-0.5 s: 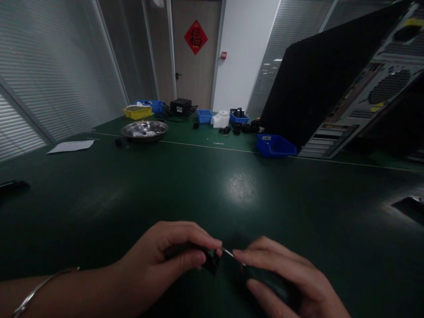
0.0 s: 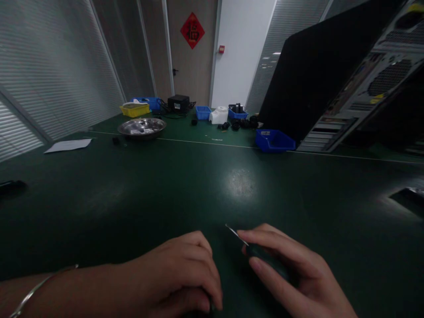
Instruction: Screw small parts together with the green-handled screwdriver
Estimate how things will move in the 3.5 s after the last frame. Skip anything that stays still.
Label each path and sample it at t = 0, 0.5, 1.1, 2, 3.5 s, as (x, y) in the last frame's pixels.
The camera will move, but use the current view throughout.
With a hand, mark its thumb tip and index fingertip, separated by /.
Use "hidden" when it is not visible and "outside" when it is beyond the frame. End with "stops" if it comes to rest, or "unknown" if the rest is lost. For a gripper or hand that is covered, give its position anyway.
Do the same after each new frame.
green-handled screwdriver: (264, 258) (264, 263) (242, 310) (271, 291) (269, 298)
small black part with green circuit board: (207, 308) (201, 302) (204, 311) (213, 281) (136, 152)
left hand: (210, 303)/(228, 317) outside/(212, 288) outside/(210, 300) outside/(222, 279) (134, 151)/(141, 146)
right hand: (253, 260)/(238, 236) (251, 274)/(240, 246) outside/(226, 307) (239, 312)/(241, 286) (250, 300)/(239, 284)

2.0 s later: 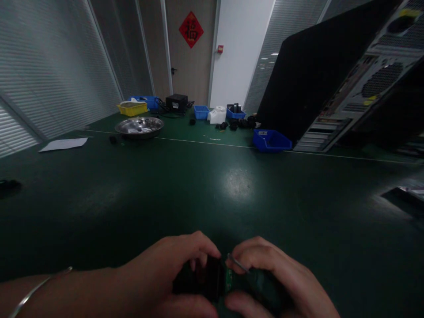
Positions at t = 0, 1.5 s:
small black part with green circuit board: (209, 277) (133, 151)
left hand: outside/(218, 276) (131, 150)/(138, 144)
right hand: (234, 308)/(236, 282) (244, 296)/(233, 280)

